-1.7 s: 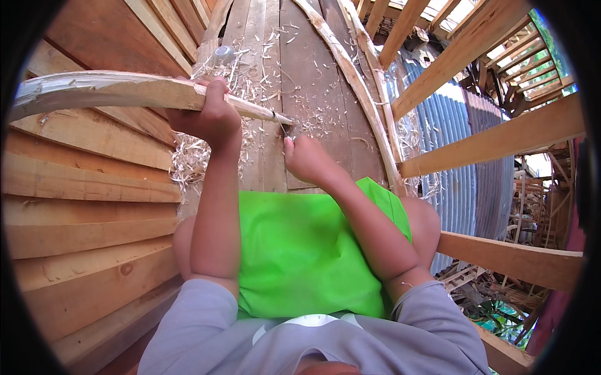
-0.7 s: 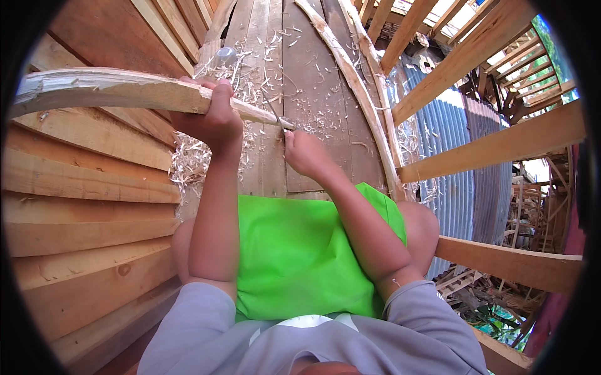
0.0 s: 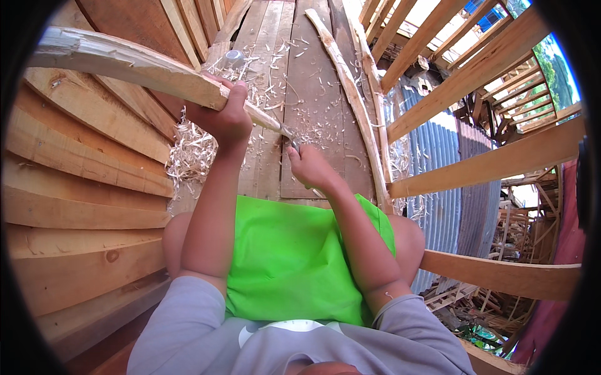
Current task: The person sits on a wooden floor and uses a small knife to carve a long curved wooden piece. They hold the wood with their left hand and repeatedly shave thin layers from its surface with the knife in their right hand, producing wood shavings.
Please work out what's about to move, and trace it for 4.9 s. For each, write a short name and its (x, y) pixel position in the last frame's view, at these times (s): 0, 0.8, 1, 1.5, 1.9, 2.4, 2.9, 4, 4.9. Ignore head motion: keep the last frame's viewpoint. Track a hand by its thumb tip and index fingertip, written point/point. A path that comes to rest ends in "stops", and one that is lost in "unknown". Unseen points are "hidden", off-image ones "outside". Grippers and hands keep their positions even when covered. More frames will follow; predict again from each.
small carving knife: (290, 140) (279, 131) (284, 132) (264, 128) (265, 128) (284, 130) (283, 133) (288, 135) (266, 129)
left hand: (238, 82)/(224, 85) (231, 80)/(208, 78) (226, 79)/(197, 79) (226, 82)/(197, 83) (227, 81)/(205, 82) (233, 81)/(212, 82) (231, 83)/(215, 86) (231, 79)/(207, 82) (220, 79)/(183, 82)
right hand: (288, 151)/(294, 164) (287, 137)/(282, 156) (291, 133)/(284, 157) (288, 132)/(285, 149) (289, 131)/(285, 150) (295, 132)/(291, 150) (292, 130)/(289, 149) (298, 138)/(293, 155) (285, 131)/(280, 147)

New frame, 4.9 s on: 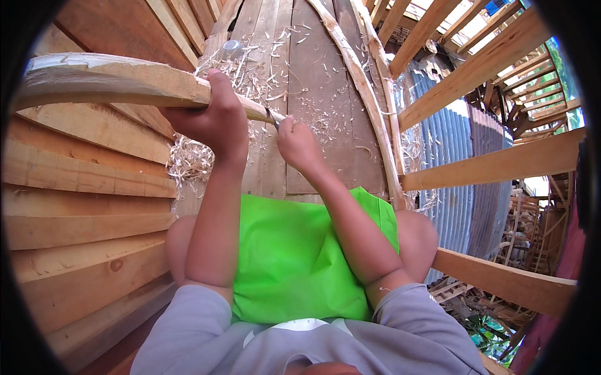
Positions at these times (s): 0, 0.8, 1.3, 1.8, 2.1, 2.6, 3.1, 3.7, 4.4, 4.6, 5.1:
long carved wooden pole: (163, 84) (165, 94) (171, 87) (168, 89) (170, 86) (166, 88) (149, 91) (158, 80) (160, 83) (157, 85) (155, 92)
small carving knife: (273, 120) (270, 119) (287, 123) (298, 129) (287, 121) (287, 123) (277, 121) (294, 125) (292, 123) (284, 124) (273, 121)
left hand: (214, 71)/(174, 78) (232, 81)/(199, 72) (235, 81)/(204, 73) (234, 79)/(203, 75) (237, 76)/(209, 75) (227, 80)/(204, 77) (233, 84)/(206, 79) (239, 81)/(215, 74) (233, 82)/(212, 82) (228, 80)/(208, 79) (227, 82)/(205, 80)
right hand: (293, 122)/(289, 138) (289, 122)/(287, 139) (298, 124)/(293, 140) (303, 129)/(301, 146) (299, 123)/(295, 139) (297, 121)/(292, 139) (290, 120)/(287, 138) (303, 124)/(298, 139) (301, 122)/(299, 140) (293, 119)/(293, 138) (292, 124)/(293, 141)

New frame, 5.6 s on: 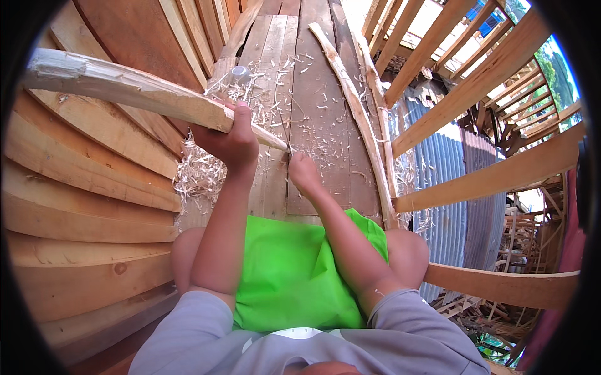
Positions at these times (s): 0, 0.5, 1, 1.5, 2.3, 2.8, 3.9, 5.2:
long carved wooden pole: (183, 105) (183, 103) (180, 107) (187, 104) (188, 108) (183, 112) (181, 101) (186, 92)
small carving knife: (289, 149) (290, 150) (280, 145) (285, 146) (293, 152) (275, 142) (289, 150) (303, 158)
left hand: (240, 105)/(224, 107) (234, 101)/(211, 102) (229, 101)/(205, 103) (235, 103)/(220, 105) (240, 107)/(222, 104) (246, 113)/(218, 102) (247, 109)/(222, 97) (251, 103)/(233, 100)
right hand: (298, 150)/(296, 167) (297, 151)/(293, 167) (292, 145)/(290, 162) (294, 148)/(292, 161) (297, 156)/(296, 166) (288, 143)/(282, 160) (296, 150)/(292, 164) (302, 159)/(302, 175)

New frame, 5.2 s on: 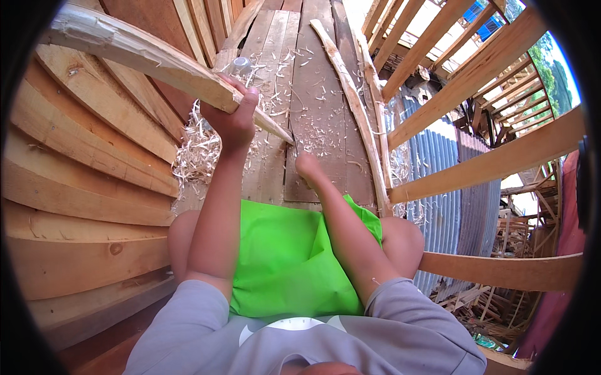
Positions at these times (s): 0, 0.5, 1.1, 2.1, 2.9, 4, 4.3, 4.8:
long carved wooden pole: (188, 77) (183, 84) (191, 83) (186, 88) (183, 90) (181, 81) (182, 79) (186, 83)
small carving knife: (296, 148) (284, 145) (286, 139) (284, 142) (285, 148) (293, 152) (291, 154) (286, 156)
left hand: (249, 89)/(232, 85) (241, 90)/(222, 85) stops
right hand: (295, 150)/(295, 165) (288, 142)/(284, 159) (289, 139)/(285, 153) (287, 140)/(284, 155) (288, 149)/(286, 159) (286, 161)/(294, 165) (283, 162)/(290, 169) (278, 166)/(283, 172)

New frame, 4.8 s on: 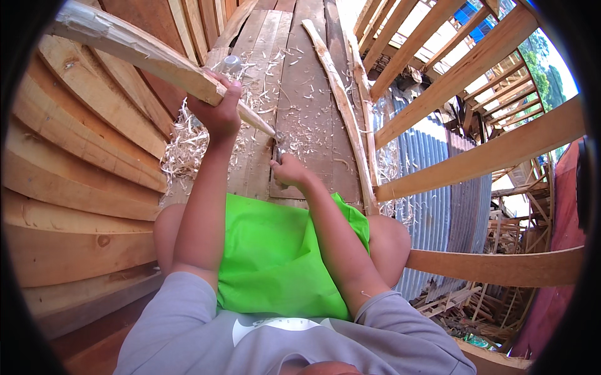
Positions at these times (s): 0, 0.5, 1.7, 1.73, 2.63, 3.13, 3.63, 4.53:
long carved wooden pole: (181, 73) (174, 70) (166, 79) (169, 75) (171, 21) (171, 78) (185, 91) (167, 75)
small carving knife: (277, 152) (273, 145) (266, 146) (271, 145) (323, 131) (284, 130) (276, 128) (270, 132)
left hand: (236, 83)/(218, 77) (235, 83)/(219, 80) (234, 85)/(214, 78) (233, 87)/(214, 79) (249, 84)/(231, 76) (239, 93)/(220, 87) (232, 90)/(215, 84) (228, 85)/(215, 82)
right hand: (269, 162)/(274, 168) (266, 149)/(268, 153) (261, 152)/(268, 151) (262, 151)/(268, 151) (323, 144)/(321, 149) (288, 142)/(290, 145) (279, 139)/(282, 141) (273, 141)/(273, 152)

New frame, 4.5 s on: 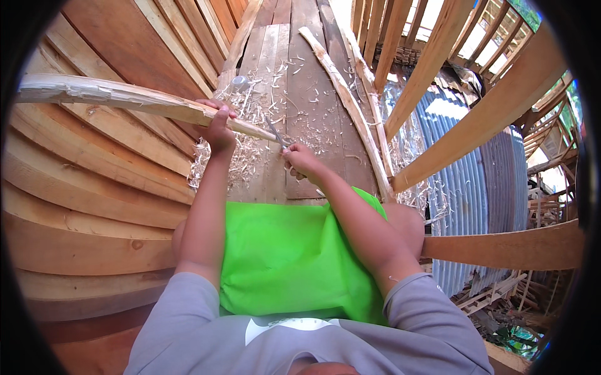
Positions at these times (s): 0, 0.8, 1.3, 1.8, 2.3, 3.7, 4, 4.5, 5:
long carved wooden pole: (173, 107) (183, 120) (189, 110) (192, 108) (190, 110) (186, 114) stops
small carving knife: (280, 140) (270, 138) (276, 135) (285, 138) (281, 133) (270, 136) (280, 137) (274, 136) (265, 133)
right hand: (284, 147)/(286, 157) (285, 142)/(285, 161) (286, 139)/(286, 154) (295, 143)/(292, 159) (282, 140)/(284, 154) (273, 139)/(282, 157) (282, 143)/(289, 156) (276, 141)/(283, 152) (273, 142)/(280, 155)

